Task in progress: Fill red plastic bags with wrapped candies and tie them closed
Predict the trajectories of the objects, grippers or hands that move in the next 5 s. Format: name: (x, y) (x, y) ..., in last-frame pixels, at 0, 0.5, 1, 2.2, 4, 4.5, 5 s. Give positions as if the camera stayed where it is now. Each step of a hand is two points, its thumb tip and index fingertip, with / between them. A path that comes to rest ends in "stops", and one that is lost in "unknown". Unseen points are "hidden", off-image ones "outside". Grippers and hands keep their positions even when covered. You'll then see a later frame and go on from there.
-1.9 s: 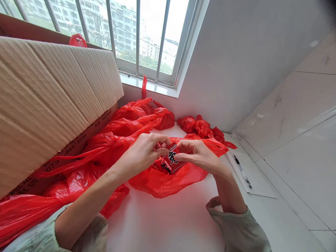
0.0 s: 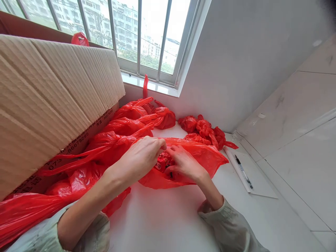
red and white candy packet with yellow lettering: hidden (176, 161) (177, 160) (177, 154) (178, 141) (180, 147) hidden
left hand: (160, 150)/(163, 157) (173, 164)/(166, 156) (175, 165)/(164, 160) (177, 163)/(175, 160) (177, 140)/(172, 144) (172, 143)/(170, 146) (166, 145)/(167, 154)
right hand: (167, 169)/(161, 158) (176, 147)/(175, 150) (177, 146)/(180, 151) (186, 145)/(189, 147) (178, 149)/(173, 137) (185, 154)/(177, 149) (172, 160)/(164, 163)

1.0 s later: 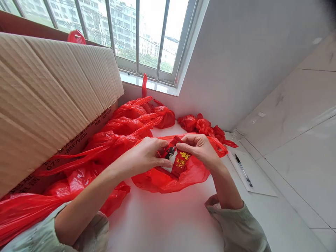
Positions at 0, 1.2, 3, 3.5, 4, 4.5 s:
red plastic bag: (172, 176) (172, 176) (172, 176) (172, 176) (170, 166) (176, 165)
red and white candy packet with yellow lettering: (176, 159) (176, 153) (177, 140) (179, 146) hidden hidden
left hand: (174, 164)/(163, 160) (176, 162)/(174, 159) (176, 139)/(171, 143) (171, 143)/(169, 145) (164, 145)/(166, 154) (159, 165)/(156, 172)
right hand: (176, 146)/(180, 150) (185, 144)/(188, 146) (177, 148)/(172, 137) (184, 153)/(176, 149) (171, 160)/(163, 162) (158, 165)/(157, 166)

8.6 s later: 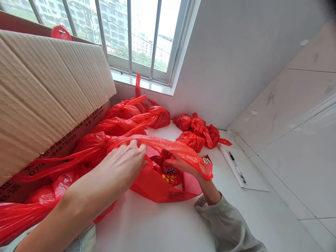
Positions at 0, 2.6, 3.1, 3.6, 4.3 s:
red plastic bag: (165, 172) (167, 169) (165, 179) stops
dark red candy packet with hexagon pattern: hidden (152, 163) (162, 150) stops
left hand: (126, 167)/(144, 154) (150, 157)/(147, 161) (163, 145)/(148, 154) (166, 156)/(161, 151) (171, 155)/(158, 156)

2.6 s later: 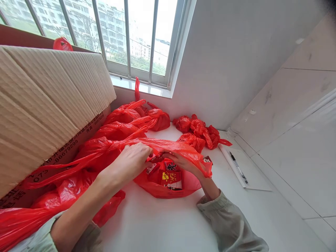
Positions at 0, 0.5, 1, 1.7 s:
red plastic bag: (168, 172) (166, 181) stops
dark red candy packet with hexagon pattern: (153, 166) (162, 153) stops
left hand: (151, 160)/(149, 164) (163, 148)/(149, 157) (166, 159)/(161, 154) (172, 157)/(159, 159)
right hand: (164, 153)/(160, 159) (169, 144)/(172, 149) (170, 144)/(171, 149) (173, 156)/(183, 157)

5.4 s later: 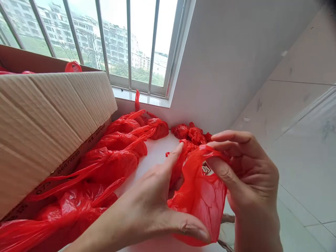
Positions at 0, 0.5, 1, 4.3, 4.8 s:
red plastic bag: (194, 196) (167, 199) (153, 200) (157, 139) (159, 137)
right hand: (206, 160)/(211, 144) (186, 163)/(181, 157) (178, 197)/(180, 198) (162, 134)/(154, 125) (192, 150)/(188, 143)

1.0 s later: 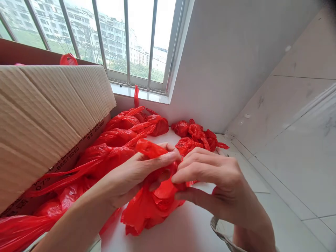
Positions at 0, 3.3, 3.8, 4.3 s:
red plastic bag: (153, 196) (157, 135) stops
red plastic bag: (187, 146) (187, 146) (184, 145) (175, 180)
right hand: (178, 192)/(180, 194) (162, 131)/(154, 122) (192, 146)/(188, 140) (183, 178)/(171, 164)

